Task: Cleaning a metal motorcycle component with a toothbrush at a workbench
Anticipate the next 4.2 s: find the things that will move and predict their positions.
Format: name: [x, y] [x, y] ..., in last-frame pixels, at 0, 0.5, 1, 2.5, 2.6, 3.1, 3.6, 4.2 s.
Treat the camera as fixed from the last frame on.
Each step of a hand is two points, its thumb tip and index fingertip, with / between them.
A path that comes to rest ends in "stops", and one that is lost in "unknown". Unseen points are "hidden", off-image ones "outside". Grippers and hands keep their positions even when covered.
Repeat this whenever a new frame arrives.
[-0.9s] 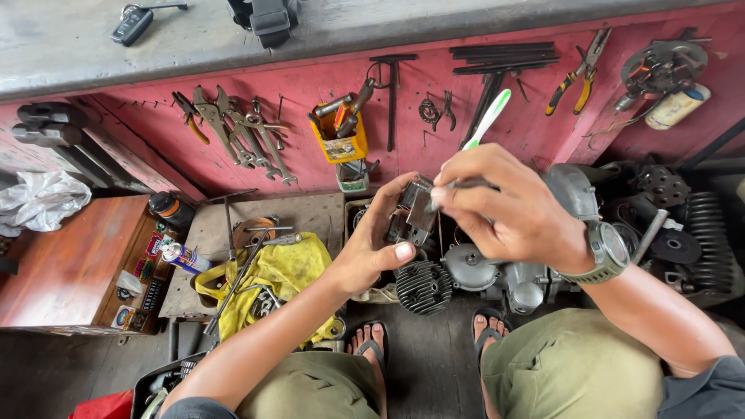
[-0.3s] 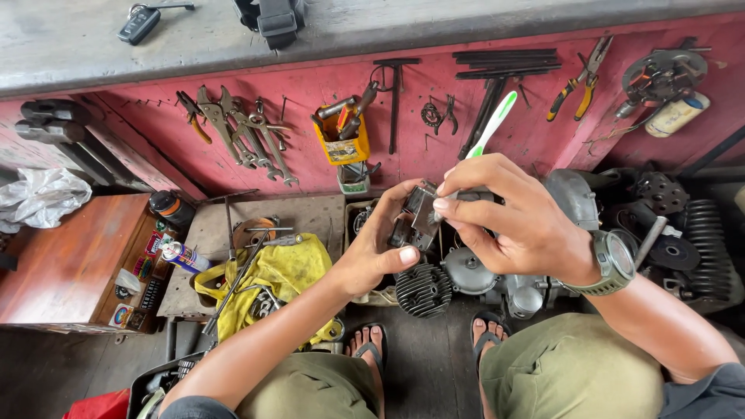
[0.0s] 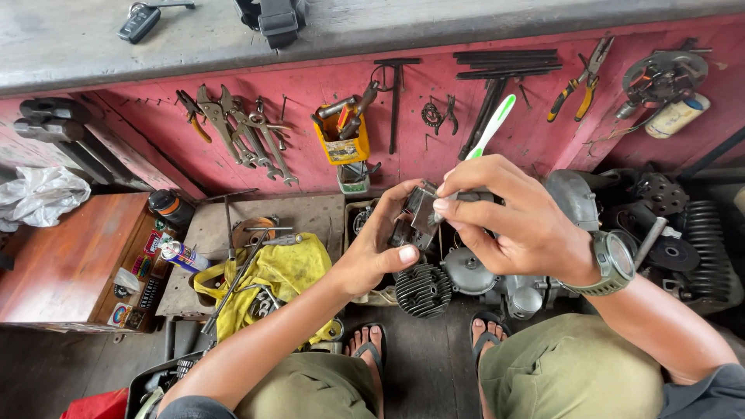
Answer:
green and white toothbrush: [482, 143] [486, 141] [486, 143] [493, 140] [494, 137] [495, 138] [505, 129] [492, 141]
left hand: [413, 250]/[422, 185] [410, 248]/[422, 184] [408, 248]/[421, 183] [412, 254]/[423, 187] [414, 255]/[422, 187] [419, 258]/[418, 181] [421, 263]/[396, 165] [428, 262]/[395, 165]
right hand: [454, 218]/[443, 210] [459, 202]/[445, 196] [456, 214]/[441, 205] [460, 207]/[448, 200] [462, 204]/[449, 195] [461, 206]/[447, 197] [478, 180]/[468, 172] [458, 202]/[448, 194]

